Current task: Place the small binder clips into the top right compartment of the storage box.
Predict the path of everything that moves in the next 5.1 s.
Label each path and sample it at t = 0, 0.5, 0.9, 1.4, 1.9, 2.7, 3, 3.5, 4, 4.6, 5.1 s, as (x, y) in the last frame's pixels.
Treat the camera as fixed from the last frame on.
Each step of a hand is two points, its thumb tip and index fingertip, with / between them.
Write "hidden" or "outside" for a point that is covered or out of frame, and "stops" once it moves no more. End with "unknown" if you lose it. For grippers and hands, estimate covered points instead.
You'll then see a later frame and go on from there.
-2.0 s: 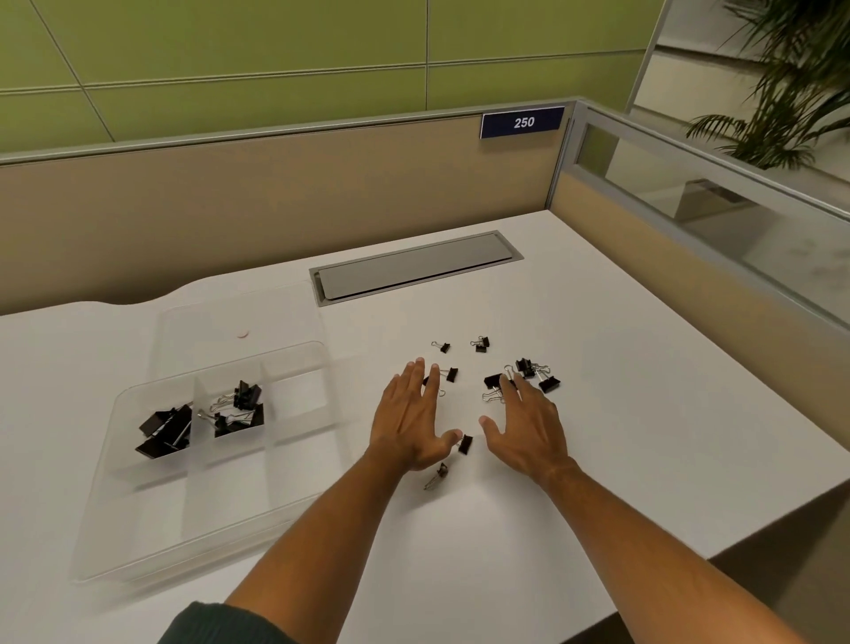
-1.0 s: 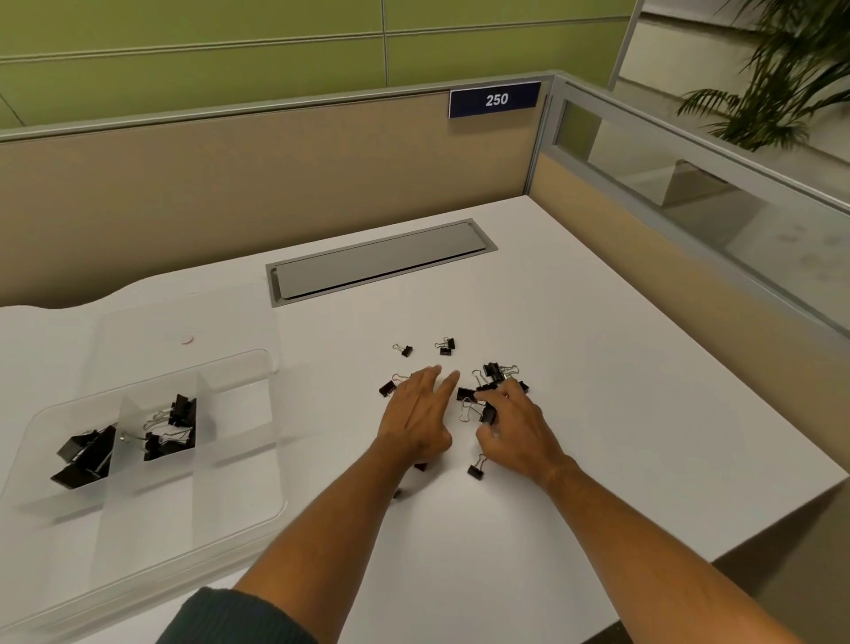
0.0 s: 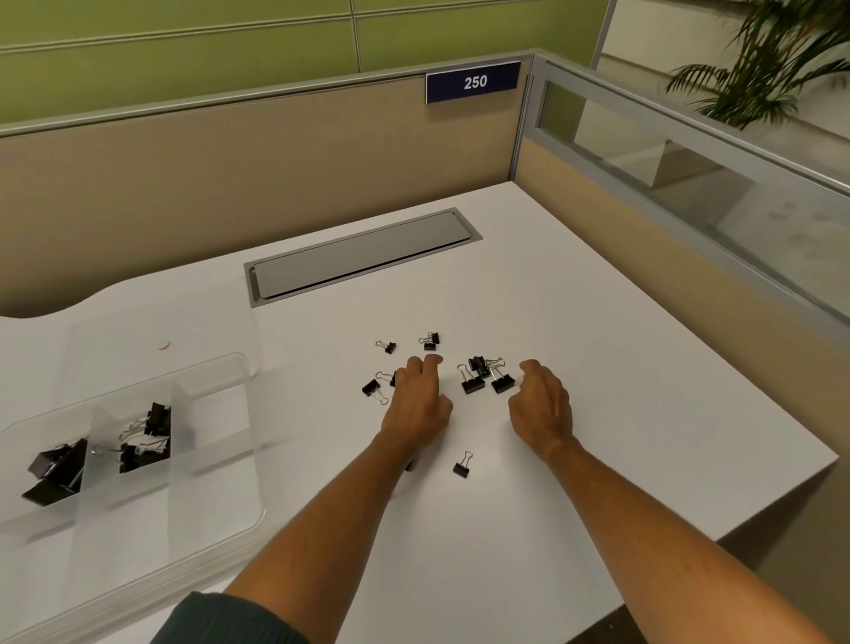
medium black binder clip: (502, 382) (514, 382) (524, 384) (456, 378) (325, 390) (287, 389) (283, 387) (220, 401) hidden hidden hidden
left hand: (437, 395)/(438, 361) (478, 385)/(461, 368) (474, 386)/(463, 373) (413, 397)/(403, 386) (290, 411)/(282, 380) (232, 408)/(220, 367) (242, 406)/(230, 359) (155, 413)/(125, 366) (128, 434)/(94, 384) (189, 430)/(150, 373) (309, 423)/(275, 359)
right hand: (529, 390)/(523, 373) (503, 381)/(518, 381) (512, 387)/(524, 381) (446, 382)/(451, 380) (314, 391)/(326, 390) (274, 390)/(289, 387) (267, 388)/(281, 384) (205, 407)/(214, 386) (205, 415)/(202, 394) (236, 420)/(249, 367) (336, 421)/(367, 355)

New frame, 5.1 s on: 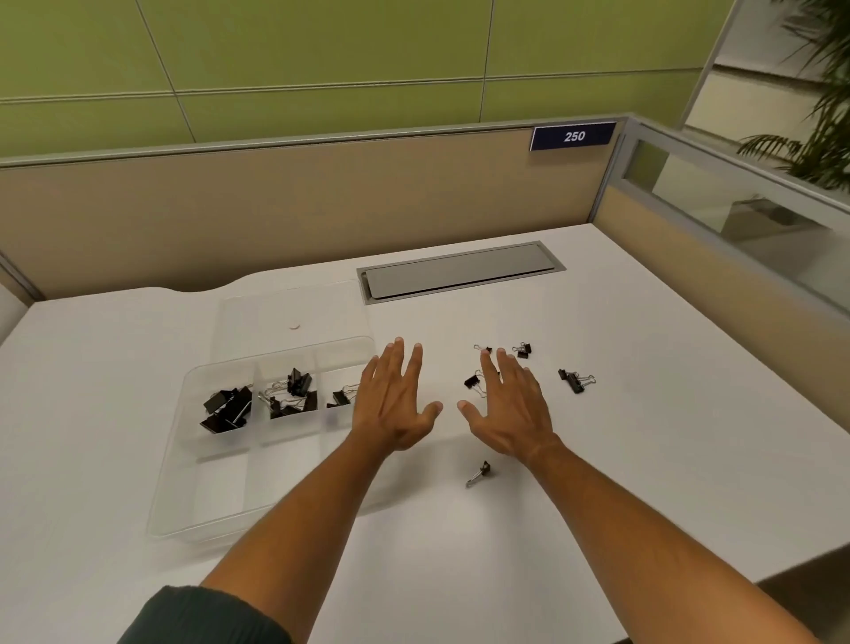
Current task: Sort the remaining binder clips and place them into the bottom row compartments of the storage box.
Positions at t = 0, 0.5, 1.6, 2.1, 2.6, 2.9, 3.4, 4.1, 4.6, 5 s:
medium black binder clip: (575, 382) hidden hidden (528, 397) (439, 371) (393, 368) (345, 391) stops
left hand: (441, 395)/(416, 339) (515, 407)/(491, 350) (505, 403)/(480, 350) (469, 398)/(445, 342) (386, 397)/(356, 341) (346, 402)/(311, 346) (329, 409)/(295, 354) (407, 411)/(380, 351) (464, 422)/(440, 360) (473, 422)/(449, 362)
right hand: (461, 397)/(489, 346) (532, 407)/(559, 359) (579, 409)/(566, 402) (533, 401)/(526, 383) (439, 382)/(435, 360) (383, 379)/(381, 358) (372, 391)/(359, 349) (427, 411)/(436, 351) (494, 420)/(503, 361) (508, 422)/(514, 364)

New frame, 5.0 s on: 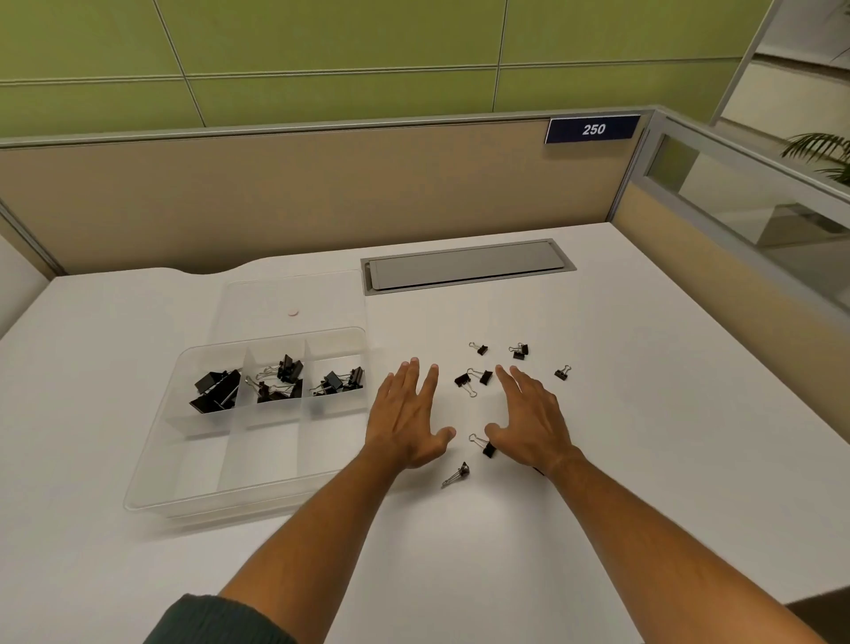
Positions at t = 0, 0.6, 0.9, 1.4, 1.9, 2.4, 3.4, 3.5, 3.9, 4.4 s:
small black binder clip: (485, 377) (485, 377) (485, 377) (489, 374) (516, 389) hidden hidden hidden hidden hidden
small black binder clip: (489, 450) (489, 450) (489, 450) (489, 450) (489, 450) (493, 446) (483, 438) (482, 433) (458, 392) (438, 396)
left hand: (454, 421)/(434, 359) (475, 390)/(472, 359) (466, 389)/(462, 387) (445, 403)/(451, 390) (467, 395)/(468, 396) (490, 458)/(503, 426) (489, 450)/(488, 436) (491, 443)/(486, 429) (468, 392)/(460, 386) (447, 398)/(437, 394)
right hand: (490, 424)/(502, 365) (513, 427)/(521, 370) (514, 413)/(519, 363) (487, 389)/(481, 372) (523, 394)/(518, 374) (563, 414)/(543, 397) (564, 416)/(548, 391) (565, 417)/(547, 391) (558, 416)/(537, 391) (498, 443)/(475, 445)

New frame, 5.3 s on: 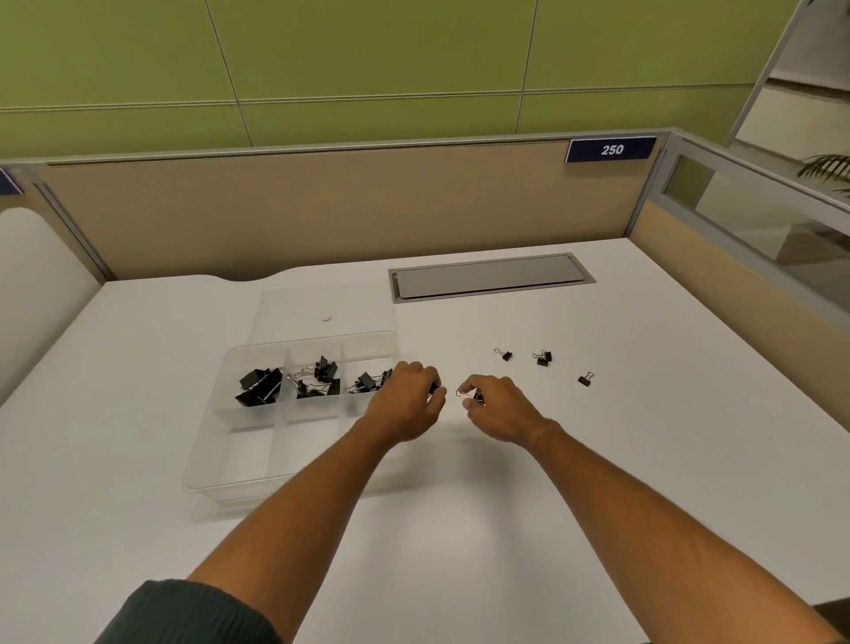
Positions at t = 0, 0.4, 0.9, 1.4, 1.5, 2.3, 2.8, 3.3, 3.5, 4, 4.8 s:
small black binder clip: (477, 397) (410, 381) (331, 395) (288, 399) (275, 404) hidden hidden hidden hidden hidden hidden
left hand: (438, 385)/(433, 387) (356, 392)/(350, 404) (250, 427)/(249, 416) (248, 449)/(258, 405) (237, 446)/(248, 398) (211, 421)/(205, 381) (256, 423)/(244, 370) (344, 418)/(333, 360) (384, 418)/(371, 361) (473, 427)/(463, 369) (524, 424)/(511, 376)
right hand: (466, 400)/(459, 397) (397, 380)/(400, 391) (320, 393)/(327, 404) (272, 402)/(276, 411) (259, 407)/(260, 413) (236, 445)/(226, 417) (281, 424)/(296, 380) (371, 419)/(398, 373) (409, 421)/(437, 376) (495, 432)/(516, 396) (569, 438)/(571, 432)

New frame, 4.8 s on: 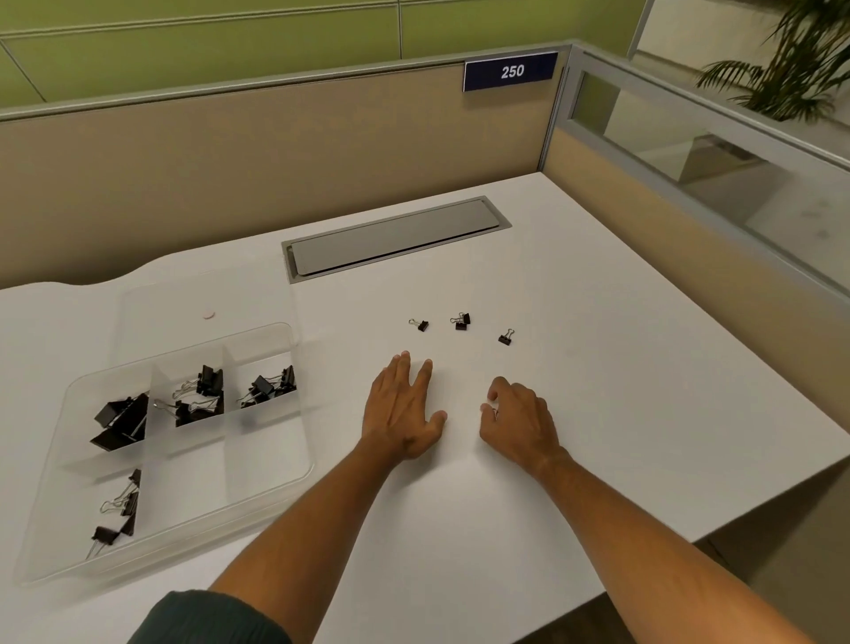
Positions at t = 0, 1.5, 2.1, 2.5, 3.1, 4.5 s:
pair of tiny black binder clips: (462, 321) (462, 321) (462, 321) (462, 321) (463, 321) (427, 348)
tiny black binder clip: (506, 339) (497, 350) (507, 336) (506, 336) (513, 331) (469, 333)
left hand: (443, 404)/(425, 353) (418, 339)/(428, 301) (420, 342)/(420, 340) (430, 335)/(431, 344) (472, 324)/(450, 319) (420, 346)/(415, 360)
right hand: (492, 409)/(494, 400) (495, 354)/(491, 351) (531, 335)/(521, 329) (497, 334)/(510, 335) (506, 332)/(508, 330) (469, 334)/(478, 329)

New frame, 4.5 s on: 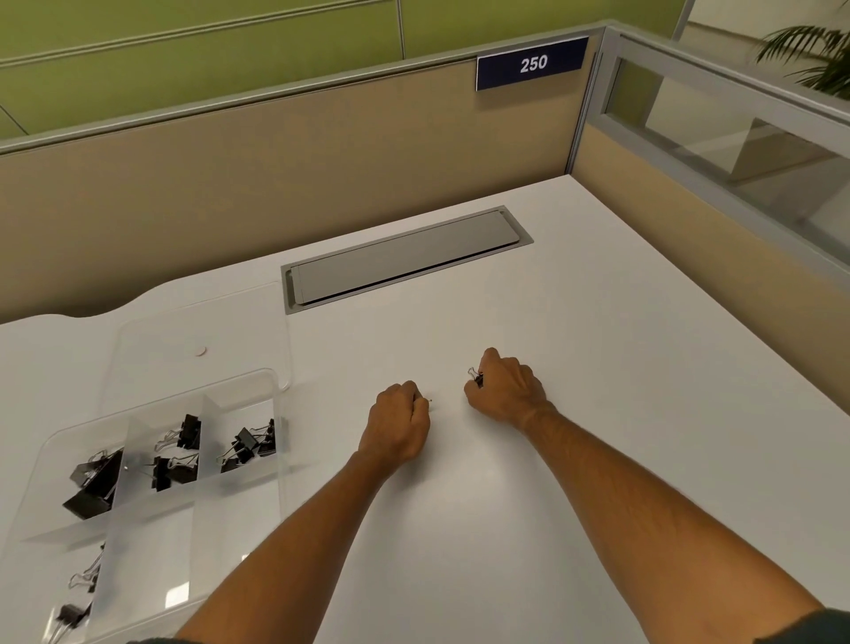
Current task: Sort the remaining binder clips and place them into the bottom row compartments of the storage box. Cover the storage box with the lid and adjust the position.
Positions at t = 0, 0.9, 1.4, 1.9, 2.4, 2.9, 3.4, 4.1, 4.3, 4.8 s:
tiny black binder clip: (478, 378) (404, 399) (315, 416) (257, 442) (174, 493) hidden hidden hidden hidden hidden
left hand: (418, 400)/(412, 416) (368, 417)/(358, 449) (218, 451)/(229, 466) (169, 531)/(169, 516) (153, 560)/(150, 510) (78, 563)/(84, 516) (81, 571)/(66, 503) (79, 544)/(34, 477) (87, 510)/(42, 449) (98, 415)/(57, 379)
right hand: (477, 380)/(489, 373) (395, 405)/(409, 407) (309, 418)/(295, 439) (248, 434)/(242, 463) (159, 492)/(184, 513) (121, 552)/(139, 510) (133, 577)/(110, 527) (111, 534)/(157, 437) (132, 492)/(183, 404) (179, 386)/(232, 329)

